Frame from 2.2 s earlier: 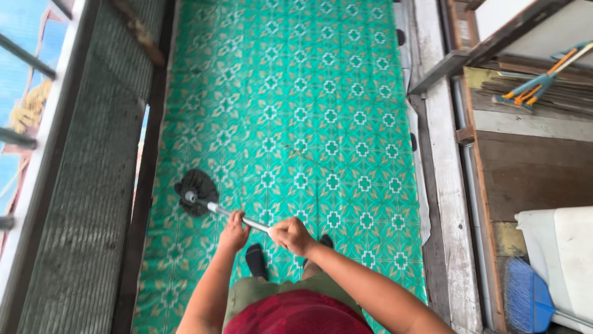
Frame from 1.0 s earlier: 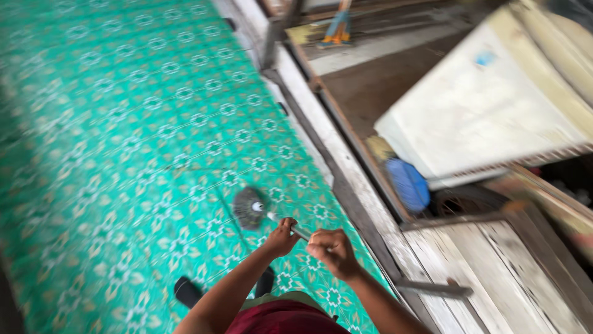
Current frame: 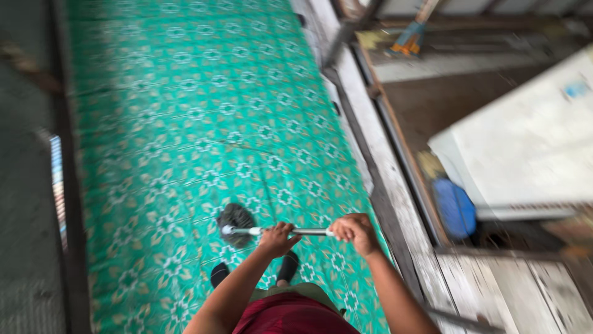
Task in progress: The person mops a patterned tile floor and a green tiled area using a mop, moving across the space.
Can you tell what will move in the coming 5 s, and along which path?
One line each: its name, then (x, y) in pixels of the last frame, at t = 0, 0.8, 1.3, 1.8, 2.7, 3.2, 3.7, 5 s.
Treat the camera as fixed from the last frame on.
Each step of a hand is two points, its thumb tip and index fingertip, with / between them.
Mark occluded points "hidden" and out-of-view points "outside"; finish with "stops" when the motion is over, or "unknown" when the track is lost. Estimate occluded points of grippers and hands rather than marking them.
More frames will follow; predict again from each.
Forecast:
grey string mop with metal handle: (254, 231) (115, 305) (206, 261) (337, 244) (180, 293) (129, 315) (129, 318) (357, 283)
left hand: (300, 238)/(292, 228) (187, 282)/(174, 277) (264, 254)/(250, 247) (361, 268)/(352, 251) (237, 282)/(225, 271) (183, 306)/(171, 293) (189, 304)/(176, 292) (370, 307)/(364, 288)
right hand: (344, 219)/(354, 235) (196, 272)/(207, 283) (288, 247)/(300, 262) (404, 284)/(406, 301) (263, 269)/(266, 283) outside (186, 332)/outside outside

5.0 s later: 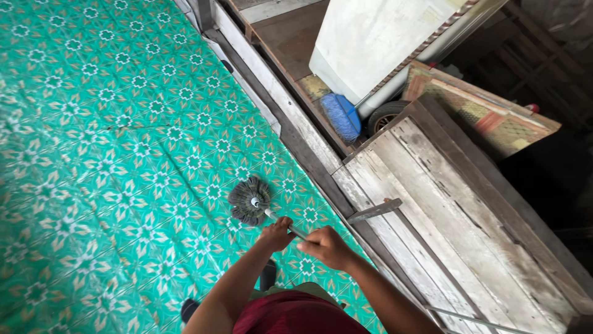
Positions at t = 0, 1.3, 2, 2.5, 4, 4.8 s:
grey string mop with metal handle: (269, 212) outside (140, 307) (271, 240) outside outside
left hand: (296, 235)/(290, 222) outside (210, 272)/(202, 267) (303, 252)/(301, 240) outside outside
right hand: (299, 245)/(319, 253) outside (202, 240)/(224, 252) (313, 257)/(325, 274) outside outside

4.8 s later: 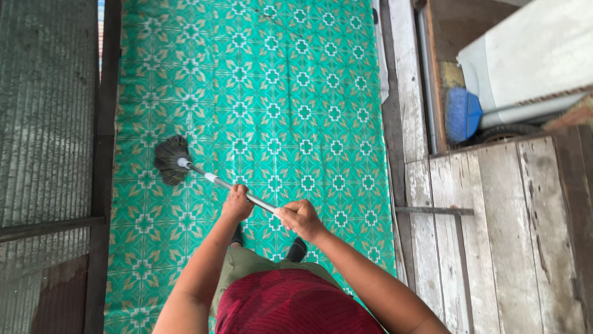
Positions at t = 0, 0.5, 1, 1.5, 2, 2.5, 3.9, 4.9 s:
grey string mop with metal handle: (210, 177) (311, 197) (376, 233) (280, 234) (160, 237) (155, 237) (386, 278) outside
left hand: (252, 202)/(246, 190) (335, 224)/(332, 212) (369, 261)/(371, 249) (300, 253)/(299, 239) (206, 241)/(202, 227) (210, 242)/(198, 226) (403, 293)/(396, 277) (273, 317)/(267, 301)
right hand: (278, 209)/(288, 226) (392, 240)/(395, 260) (411, 292)/(410, 311) (337, 270)/(345, 295) (208, 258)/(210, 271) (211, 259)/(219, 273) (494, 333)/outside outside

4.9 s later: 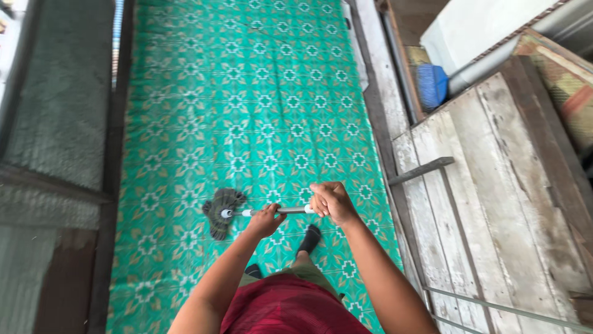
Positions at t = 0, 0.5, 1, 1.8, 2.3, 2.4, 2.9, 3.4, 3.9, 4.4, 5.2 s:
grey string mop with metal handle: (247, 212) (234, 234) (239, 245) (259, 220) (261, 202) (255, 200) (206, 195) (178, 195) (168, 227) (255, 232) (395, 232)
left hand: (285, 215)/(278, 207) (269, 231)/(263, 222) (275, 241)/(268, 232) (302, 235)/(295, 227) (307, 217)/(299, 211) (302, 213)/(294, 208) (254, 204)/(246, 197) (222, 199)/(215, 193) (217, 228)/(207, 218) (292, 252)/(285, 238) (398, 274)/(398, 258)
right hand: (315, 184)/(328, 203) (279, 222)/(297, 239) (292, 240)/(310, 259) (347, 221)/(353, 230) (351, 198)/(353, 203) (346, 195)/(348, 199) (287, 187)/(290, 188) (233, 166)/(237, 170) (232, 234)/(235, 225) (339, 278)/(340, 269) (457, 323)/(459, 313)

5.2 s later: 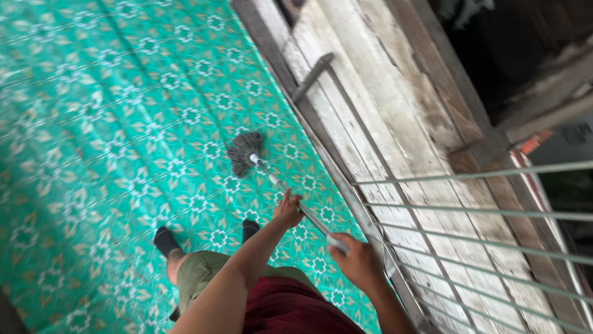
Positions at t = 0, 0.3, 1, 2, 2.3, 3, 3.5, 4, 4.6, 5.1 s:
grey string mop with metal handle: (274, 180) (252, 210) (118, 316) outside outside (244, 305) (333, 266) (308, 300) outside outside
left hand: (304, 213)/(300, 198) (293, 219)/(287, 210) (178, 275)/(168, 266) outside/(105, 327) (148, 329)/(134, 322) (287, 291)/(281, 282) (349, 283)/(346, 269) (338, 291)/(330, 277) (254, 323)/(242, 312) outside
right hand: (328, 248)/(333, 236) (321, 223)/(324, 219) (159, 292)/(162, 283) outside outside outside/(325, 331) outside (398, 324)/(399, 315) outside outside

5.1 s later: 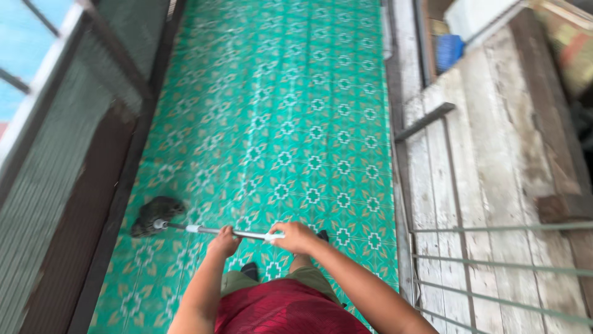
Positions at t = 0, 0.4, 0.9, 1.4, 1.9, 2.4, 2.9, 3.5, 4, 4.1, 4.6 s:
grey string mop with metal handle: (193, 228) (174, 268) (264, 248) (381, 253) (400, 252) (392, 174) (382, 113) (391, 46) (379, 22) (378, 24) (385, 62)
left hand: (246, 231)/(234, 222) (229, 256)/(215, 252) (308, 265)/(300, 254) (397, 309)/(397, 295) (395, 313)/(399, 297) (380, 256)/(382, 239) (326, 184)/(321, 169) (352, 103)/(346, 96) (355, 52)/(351, 49) (353, 54)/(349, 52) (358, 65)/(360, 66)
right hand: (271, 241)/(269, 229) (255, 259)/(250, 252) (352, 286)/(350, 275) outside outside (392, 246)/(401, 232) (380, 155)/(385, 140) (391, 84)/(394, 73) (390, 60)/(394, 54) (391, 68)/(394, 64) (388, 123)/(391, 130)

